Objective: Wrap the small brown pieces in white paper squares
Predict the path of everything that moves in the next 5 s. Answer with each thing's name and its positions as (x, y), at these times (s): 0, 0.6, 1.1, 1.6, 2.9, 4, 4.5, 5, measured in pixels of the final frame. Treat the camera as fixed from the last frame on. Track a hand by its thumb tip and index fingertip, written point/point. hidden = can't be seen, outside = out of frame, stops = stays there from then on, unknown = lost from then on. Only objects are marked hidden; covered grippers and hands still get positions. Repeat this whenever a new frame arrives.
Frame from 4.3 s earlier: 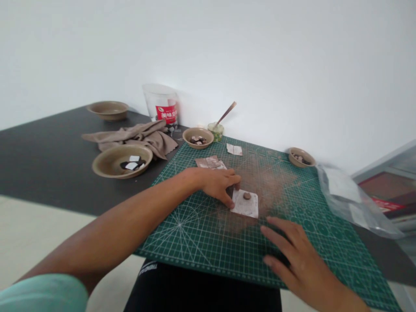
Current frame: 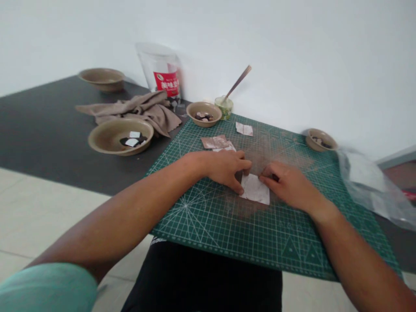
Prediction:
right hand: (261, 185)/(262, 188) (261, 187)/(260, 190) (261, 192)/(260, 195) (259, 190)/(258, 193) (259, 191)/(258, 192) (262, 193)/(261, 196) (257, 192)/(255, 194) (262, 189)/(261, 191)

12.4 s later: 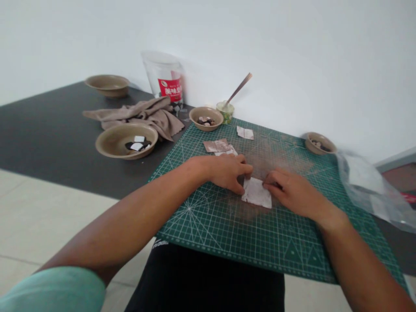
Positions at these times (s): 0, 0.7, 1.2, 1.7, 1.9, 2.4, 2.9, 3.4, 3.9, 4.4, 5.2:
small brown piece: hidden hidden hidden hidden hidden (267, 178) (267, 156) (269, 156) (268, 157) (270, 160) (268, 156)
left hand: (244, 195)/(249, 181) (244, 194)/(249, 181) (243, 196)/(249, 182) (244, 196)/(248, 181) (244, 196)/(248, 182) (248, 187)/(251, 178) (271, 168)/(265, 157) (267, 162)/(270, 155) (266, 164)/(272, 154) (271, 160)/(267, 161) (268, 155)/(271, 156)
right hand: (264, 191)/(265, 194) (261, 191)/(262, 193) (265, 199)/(265, 203) (261, 191)/(261, 193) (262, 197)/(262, 200) (269, 183)/(269, 184) (273, 155)/(273, 159) (274, 153)/(271, 158) (274, 158)/(271, 157) (273, 160)/(272, 161) (273, 160)/(272, 155)

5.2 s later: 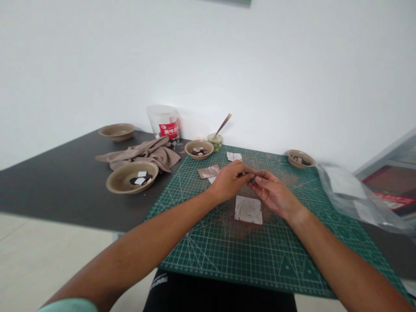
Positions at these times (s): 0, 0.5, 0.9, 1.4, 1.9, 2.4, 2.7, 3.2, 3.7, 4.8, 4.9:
left hand: (252, 175)/(254, 175) (243, 165)/(243, 168) (243, 169)/(245, 169) (255, 183)/(257, 174) (256, 182)/(256, 178) (255, 177)/(252, 180) (252, 173)/(254, 178) (254, 180)/(259, 174) (251, 174)/(249, 172) (246, 169)/(241, 169) (246, 169)/(242, 170)
right hand: (255, 179)/(254, 175) (253, 189)/(249, 191) (254, 187)/(253, 188) (259, 175)/(258, 175) (256, 175)/(254, 175) (256, 176)/(255, 176) (257, 178)/(256, 174) (259, 175)/(259, 171) (254, 170)/(252, 173) (221, 119)/(223, 125) (221, 119)/(222, 126)

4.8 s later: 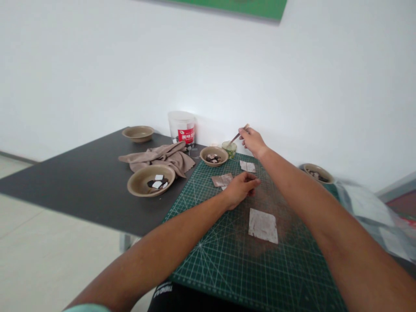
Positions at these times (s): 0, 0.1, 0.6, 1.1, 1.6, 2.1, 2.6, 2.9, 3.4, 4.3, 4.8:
long wooden brush: (238, 135) (238, 135) (246, 129) (250, 127) (247, 128) (248, 128) (246, 127) (241, 127) (236, 130) (236, 136) (238, 135)
right hand: (239, 128)/(240, 134) (239, 129)/(239, 135) (251, 121)/(249, 127) (256, 117)/(255, 123) (254, 120)/(252, 126) (255, 117)/(252, 124) (252, 116)/(250, 124) (245, 118)/(243, 124) (238, 123)/(237, 127) (237, 126)/(238, 130) (266, 175)/(262, 167)

